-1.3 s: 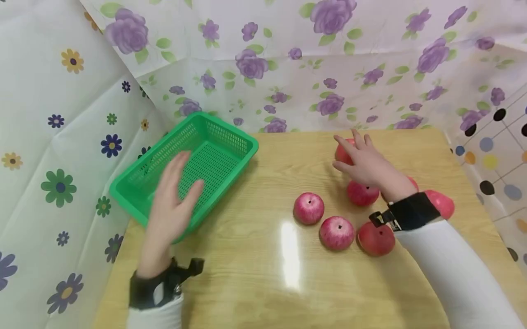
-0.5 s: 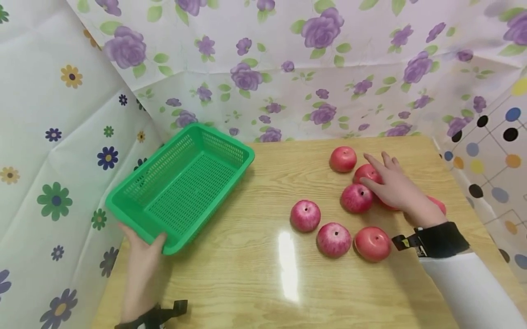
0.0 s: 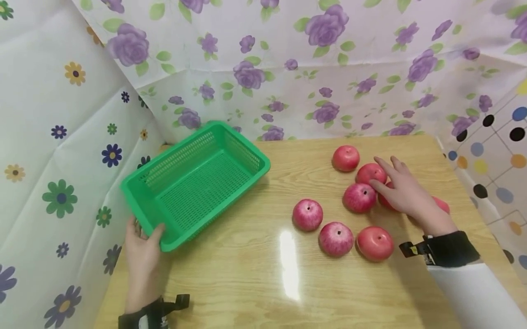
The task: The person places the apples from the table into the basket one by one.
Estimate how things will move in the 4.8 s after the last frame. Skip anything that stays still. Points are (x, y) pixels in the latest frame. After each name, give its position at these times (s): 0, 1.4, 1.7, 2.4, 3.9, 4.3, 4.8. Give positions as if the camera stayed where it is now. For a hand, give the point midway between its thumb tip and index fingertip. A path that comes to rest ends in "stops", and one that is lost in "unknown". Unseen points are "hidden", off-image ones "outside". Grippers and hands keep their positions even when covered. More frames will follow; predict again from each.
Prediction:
green plastic basket: (196, 184) (243, 174) stops
left hand: (151, 213) (176, 187) (179, 182) stops
right hand: (366, 168) (380, 177) (383, 184) (372, 218) (356, 241) stops

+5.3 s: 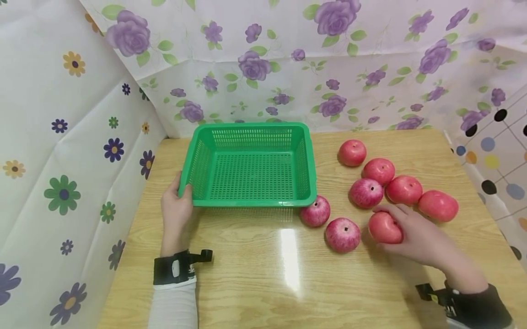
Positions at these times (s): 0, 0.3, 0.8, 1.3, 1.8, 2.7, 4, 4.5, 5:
red apple: (386, 228) (374, 207) (336, 162) (302, 151) (286, 149) (284, 152) (282, 158) stops
right hand: (368, 226) (357, 205) (323, 162) (290, 155) (277, 152) (276, 157) stops

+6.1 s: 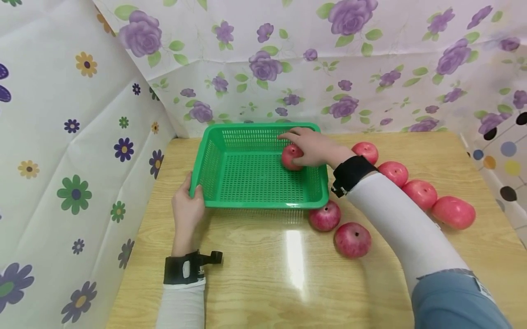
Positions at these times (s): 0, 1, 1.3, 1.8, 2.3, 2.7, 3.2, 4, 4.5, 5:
mottled pink apple: (352, 239) (352, 239) (352, 239) (352, 239) (352, 239) (352, 240) (351, 241) (352, 241) (360, 233) (362, 209)
right hand: (281, 150) (325, 156) (340, 169) (353, 199) (348, 225) (341, 238) (337, 237) (337, 237) (346, 229) (350, 205)

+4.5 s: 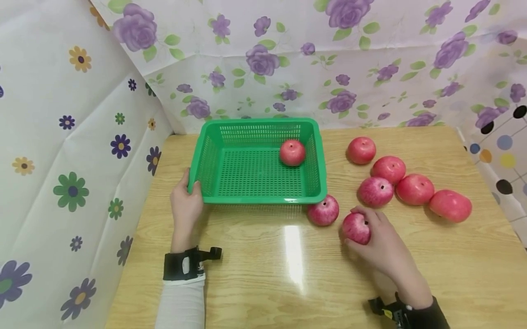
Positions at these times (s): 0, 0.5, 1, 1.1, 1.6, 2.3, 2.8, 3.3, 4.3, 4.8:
mottled pink apple: (357, 228) (360, 204) (338, 169) (330, 164) (299, 165) (292, 174) (291, 180) stops
right hand: (344, 224) (347, 200) (323, 166) (317, 162) (288, 164) (280, 177) (280, 182) stops

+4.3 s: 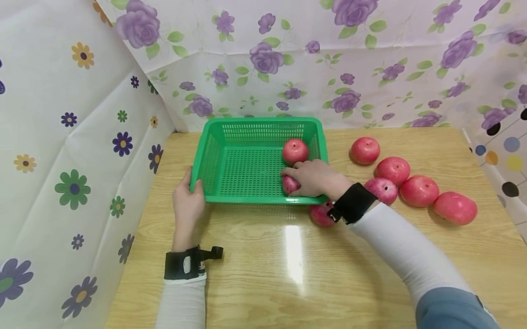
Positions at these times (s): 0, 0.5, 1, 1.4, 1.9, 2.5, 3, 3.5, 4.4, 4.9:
right hand: (281, 185) (279, 182) (278, 180) (278, 178) (277, 171) (289, 169) (308, 167) (331, 176) (338, 202) (333, 200)

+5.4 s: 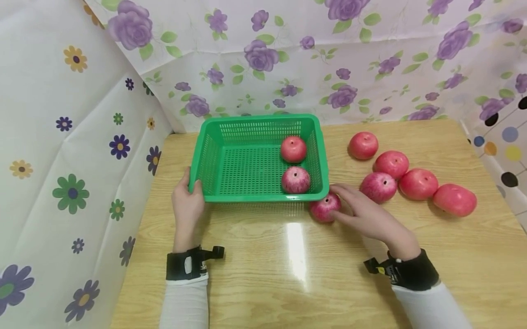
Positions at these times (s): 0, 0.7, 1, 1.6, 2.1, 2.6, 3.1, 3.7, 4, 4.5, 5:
mottled pink apple: (325, 207) (324, 206) (323, 205) (324, 203) (324, 203) (324, 204) (323, 204) (324, 205) (328, 201) (336, 192) (343, 185)
right hand: (323, 199) (311, 200) (309, 199) (309, 196) (311, 197) (311, 199) (309, 199) (313, 200) (319, 199) (326, 193) (333, 184)

